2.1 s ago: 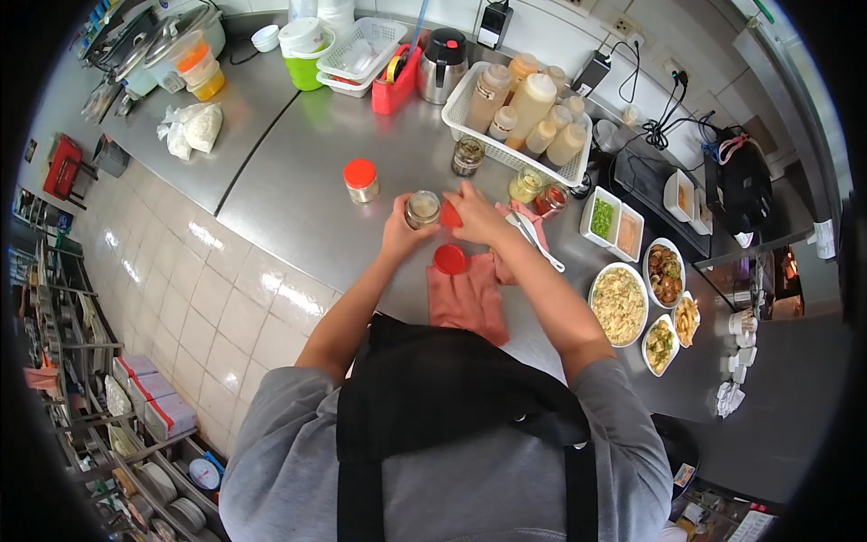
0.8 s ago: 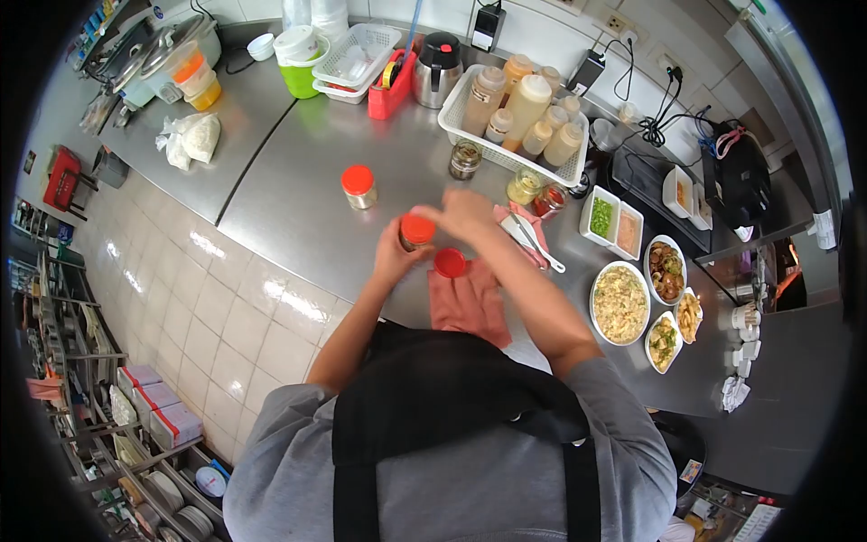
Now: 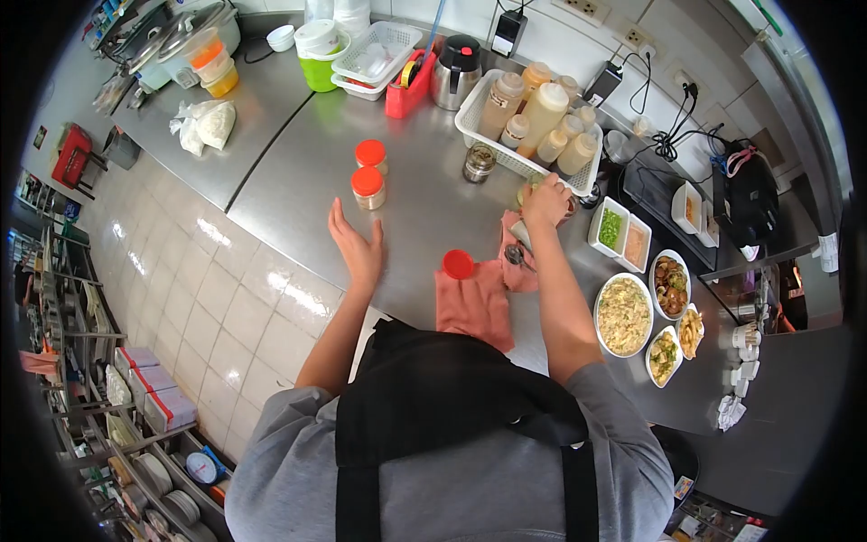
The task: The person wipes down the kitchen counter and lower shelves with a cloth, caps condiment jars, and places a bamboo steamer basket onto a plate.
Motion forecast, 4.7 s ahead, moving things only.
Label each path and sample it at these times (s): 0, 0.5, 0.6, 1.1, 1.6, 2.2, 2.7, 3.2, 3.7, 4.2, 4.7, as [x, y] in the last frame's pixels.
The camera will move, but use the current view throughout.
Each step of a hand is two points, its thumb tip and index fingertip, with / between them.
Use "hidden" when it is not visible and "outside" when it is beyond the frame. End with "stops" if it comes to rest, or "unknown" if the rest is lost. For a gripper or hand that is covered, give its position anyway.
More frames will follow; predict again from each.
glass jar of yellow condiment: [530, 194] [418, 224] [415, 226] [422, 248] [416, 257] [416, 257] [396, 244] [374, 222] stops
red jar lid: [458, 264] [458, 264] [450, 261] [443, 234] [426, 254] [427, 246] [399, 230] [370, 210] stops
glass jar of dark condiment: [478, 164] [478, 164] [478, 164] [478, 164] [478, 164] [478, 164] [478, 164] [478, 164] [478, 164] [472, 171] [436, 228]
red jar lid: hidden hidden hidden hidden hidden hidden hidden hidden hidden [482, 249] [458, 227]
left hand: [378, 221]/[339, 198] [434, 244]/[407, 204] [432, 245]/[405, 206] [436, 264]/[419, 231] [437, 270]/[424, 235] [437, 272]/[425, 237] [412, 253]/[385, 223] [389, 243]/[345, 217] [479, 191]/[456, 151] [480, 187]/[464, 157] [448, 244]/[435, 210]
right hand: [526, 186]/[549, 182] [439, 259]/[459, 230] [438, 276]/[452, 247] [451, 236]/[444, 215] [421, 264]/[413, 242] [421, 252]/[442, 234] [474, 171]/[499, 165] unknown

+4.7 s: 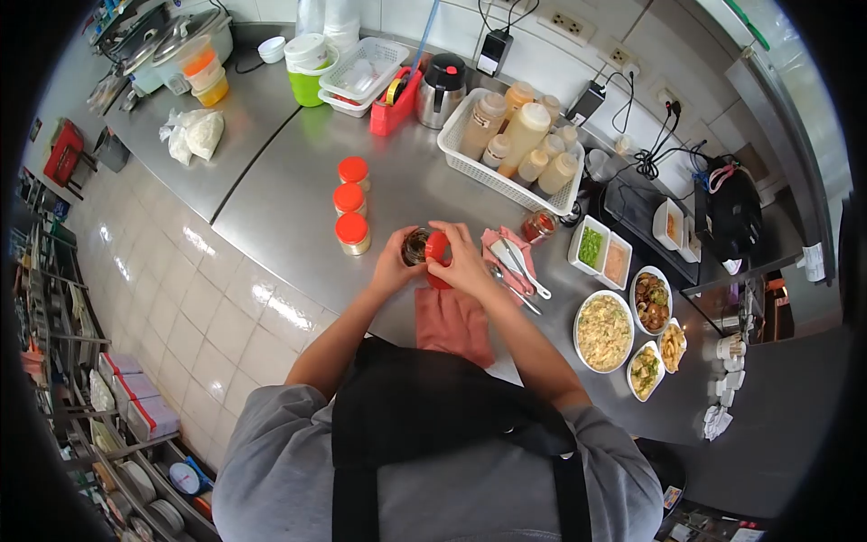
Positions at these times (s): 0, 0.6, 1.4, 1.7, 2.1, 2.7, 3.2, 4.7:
glass jar of dark condiment: [416, 247] [407, 249] [411, 252] [418, 249] [415, 215] stops
red jar lid: [436, 247] [414, 243] [418, 246] [420, 238] [416, 203] stops
glass jar of red chili: [538, 226] [538, 226] [538, 226] [538, 226] [543, 222] [451, 227] [426, 253] [440, 260]
red jar lid: [439, 278] [439, 278] [439, 278] [439, 278] [439, 278] [423, 256] [430, 240] [453, 252]
left hand: [427, 263]/[415, 229] [429, 264]/[414, 231] [438, 264]/[424, 232] [436, 261]/[419, 231] [428, 255]/[415, 223] [434, 269]/[423, 239] [439, 251]/[410, 217] [453, 269]/[436, 236]
right hand: [434, 260]/[437, 230] [414, 255]/[422, 232] [418, 258]/[416, 239] [466, 209]/[485, 220] [525, 224]/[553, 223] [442, 242]/[460, 214] [447, 264]/[451, 211] [446, 242]/[468, 235]

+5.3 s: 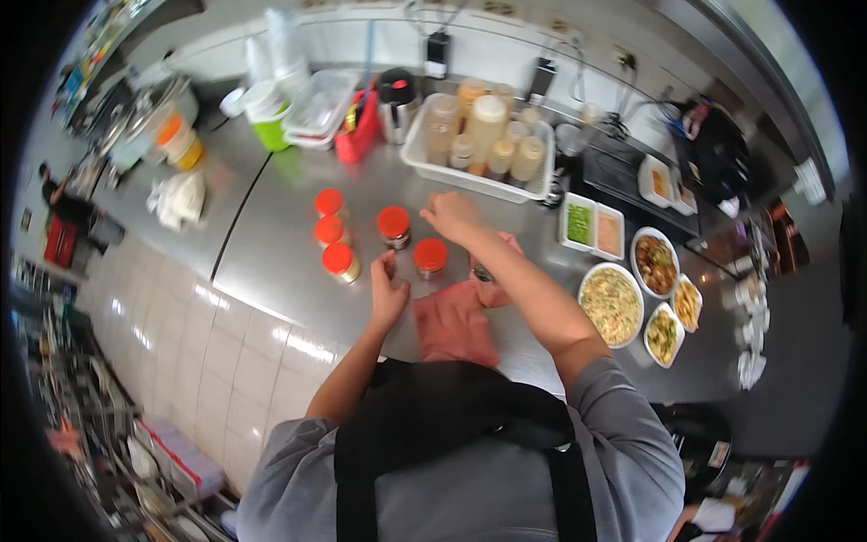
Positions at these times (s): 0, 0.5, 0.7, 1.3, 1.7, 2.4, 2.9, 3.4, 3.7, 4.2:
left hand: [411, 279]/[389, 249] [408, 235]/[385, 217] [411, 240]/[390, 219] [364, 406]/[353, 406] outside outside outside outside outside outside
right hand: [415, 220]/[433, 212] [401, 233]/[378, 218] [408, 232]/[380, 234] [323, 325]/[305, 293] [326, 454]/[323, 439] [287, 526]/[286, 522] outside outside outside outside

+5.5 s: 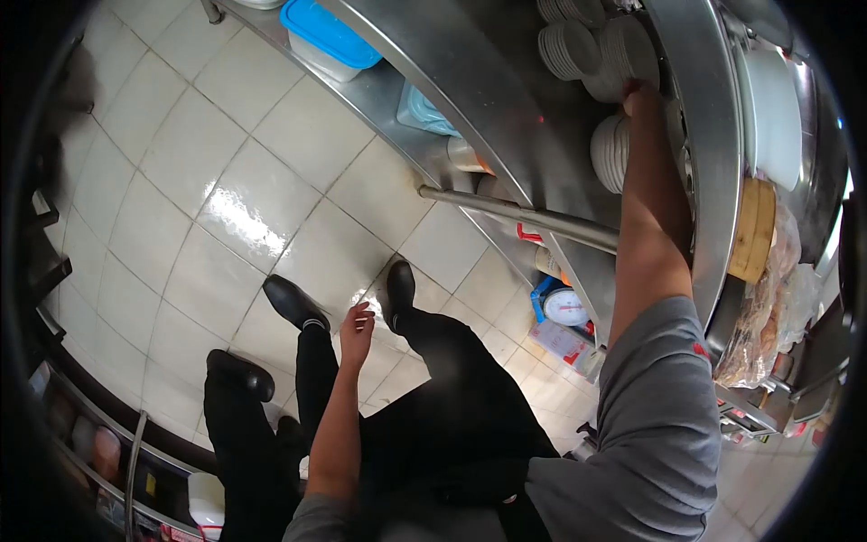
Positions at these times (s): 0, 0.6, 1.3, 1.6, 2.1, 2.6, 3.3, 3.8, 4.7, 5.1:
white round plate: hidden hidden [543, 172] [460, 461] outside [513, 525] [496, 529] outside hidden outside
bamboo steamer basket with dumplings: [753, 230] [753, 230] [753, 230] [753, 230] [746, 224] [753, 269] outside hidden hidden hidden
left hand: [370, 319]/[366, 305] [371, 312]/[363, 294] [350, 354]/[348, 322] [409, 514]/[386, 432] unknown
right hand: [641, 80]/[635, 76] [646, 80]/[640, 80] [570, 221]/[585, 212] [538, 440]/[537, 386] [751, 241]/[712, 242] [745, 292]/[724, 285] outside/[650, 532] unknown

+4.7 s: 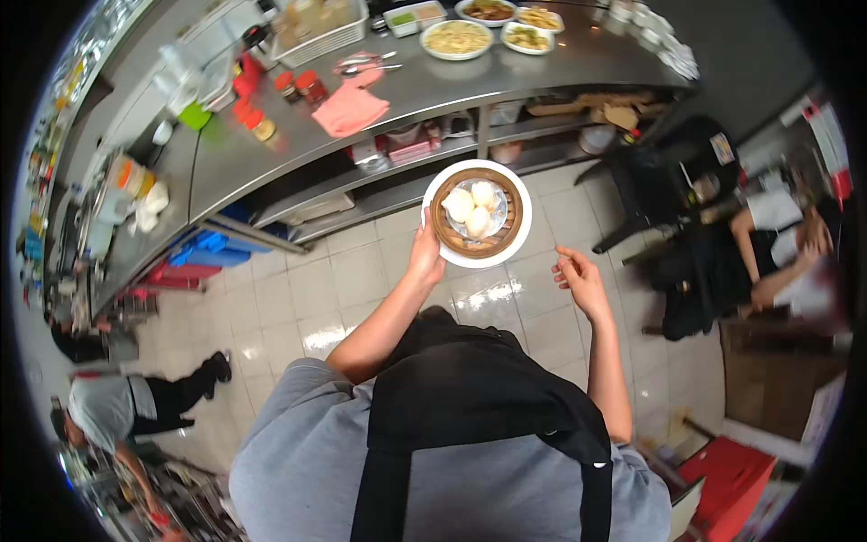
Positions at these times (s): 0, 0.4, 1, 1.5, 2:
white round plate: [477, 214] [374, 167] [324, 142] [338, 137] [341, 116]
bamboo steamer basket with dumplings: [477, 211] [372, 162] [320, 133] [334, 127] [336, 104]
pink cleaning cloth: [349, 110] [349, 110] [353, 105] [386, 85] [391, 93]
left hand: [424, 210]/[443, 205] [333, 179]/[347, 173] [305, 164]/[309, 160] [333, 157]/[332, 162] [355, 123]/[319, 136]
right hand: [563, 260]/[558, 249] [465, 163]/[459, 159] [387, 101]/[392, 103] [376, 51]/[375, 56] [339, 86]/[343, 88]

